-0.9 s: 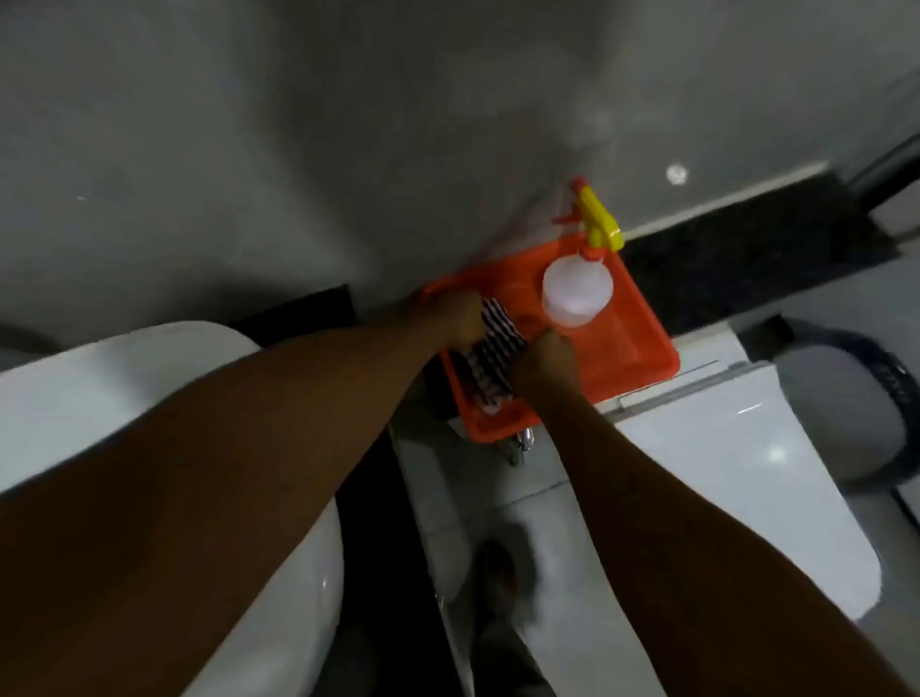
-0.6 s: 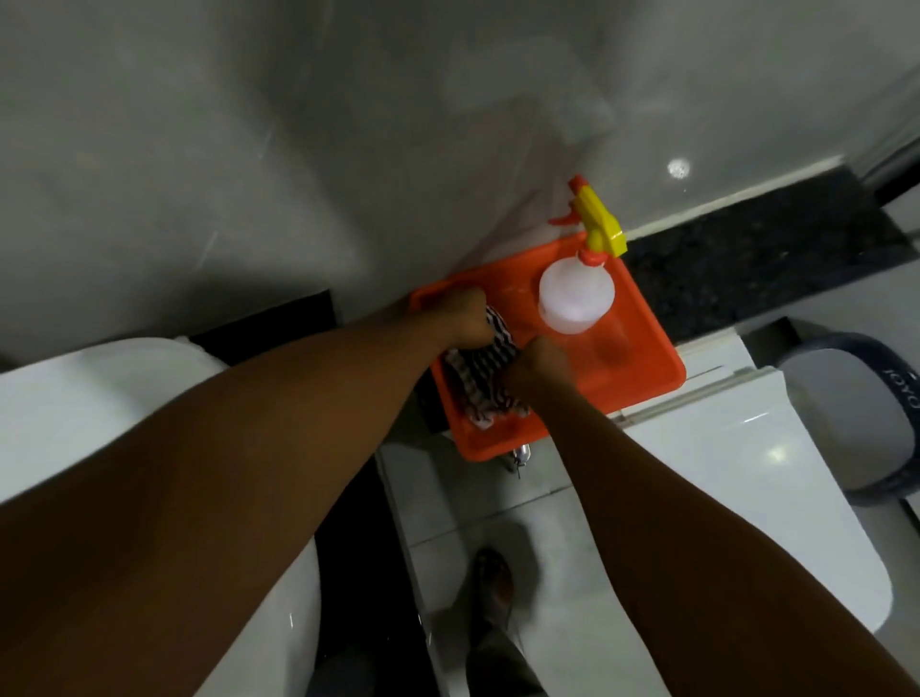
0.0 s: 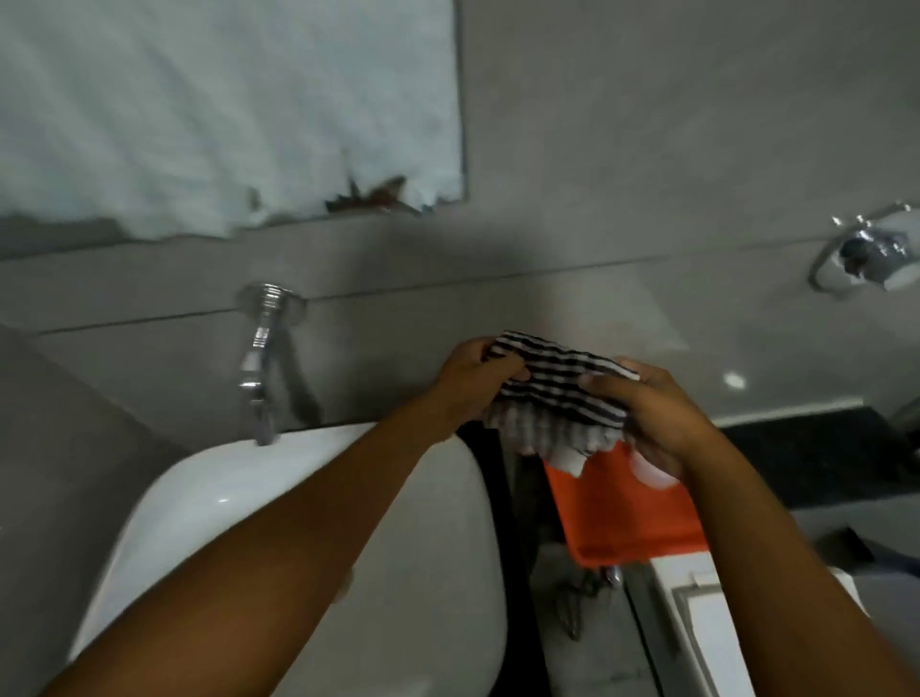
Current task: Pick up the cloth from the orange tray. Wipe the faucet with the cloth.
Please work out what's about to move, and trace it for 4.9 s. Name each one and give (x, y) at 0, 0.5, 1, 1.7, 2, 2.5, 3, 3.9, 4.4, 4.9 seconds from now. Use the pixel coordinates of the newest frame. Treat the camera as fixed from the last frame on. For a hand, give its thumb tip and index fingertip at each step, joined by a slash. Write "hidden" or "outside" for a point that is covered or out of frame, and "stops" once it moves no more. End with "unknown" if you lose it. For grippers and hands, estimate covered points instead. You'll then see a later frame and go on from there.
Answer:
black and white checkered cloth: (558, 395) (249, 339) (301, 324) (301, 333) (289, 333) (256, 436) (282, 391) (272, 347) (254, 447) (279, 477)
left hand: (525, 374)/(533, 364) (193, 322)/(192, 338) (279, 303)/(268, 314) (283, 305)/(284, 318) (284, 313)/(264, 317) (241, 436)/(250, 400) (276, 404)/(237, 373) (258, 296)/(291, 319) (240, 425)/(294, 401) (274, 479)/(301, 452)
right hand: (581, 386)/(573, 376) (281, 322)/(294, 310) (353, 281)/(343, 257) (378, 295)/(360, 245) (377, 293)/(361, 243) (375, 295)/(359, 241) (376, 296)/(361, 243) (375, 297)/(361, 242) (377, 299)/(364, 244) (261, 461)/(272, 454)

